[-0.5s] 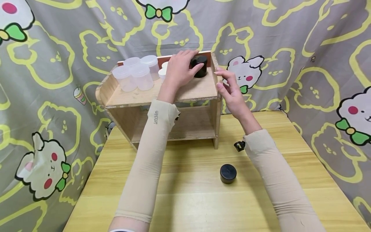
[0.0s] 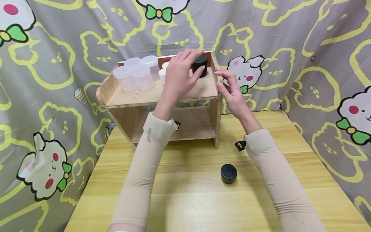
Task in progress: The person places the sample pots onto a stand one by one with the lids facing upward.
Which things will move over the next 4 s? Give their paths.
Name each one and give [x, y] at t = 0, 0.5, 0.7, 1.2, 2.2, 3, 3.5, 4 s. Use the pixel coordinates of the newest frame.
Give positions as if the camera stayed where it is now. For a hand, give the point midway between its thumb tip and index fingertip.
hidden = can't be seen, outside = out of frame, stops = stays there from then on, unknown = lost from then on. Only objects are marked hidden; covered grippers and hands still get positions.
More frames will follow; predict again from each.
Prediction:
black round sample pot: [228, 173] [228, 173] [228, 173] [228, 173] [229, 176] [227, 173] [224, 169] [221, 168]
left hand: [205, 57] [206, 98] [214, 123] [226, 163] [233, 177] [231, 173] [228, 170] [225, 168]

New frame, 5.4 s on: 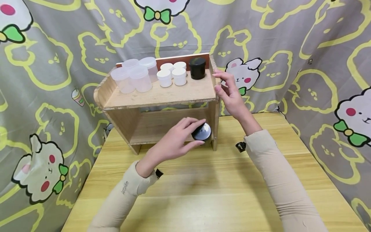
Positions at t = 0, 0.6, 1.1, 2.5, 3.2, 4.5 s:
black round sample pot: [202, 133] [195, 100] [194, 78] [197, 72] [197, 76] [197, 76]
left hand: [205, 132] [197, 97] [196, 75] [200, 67] [198, 69] [198, 69]

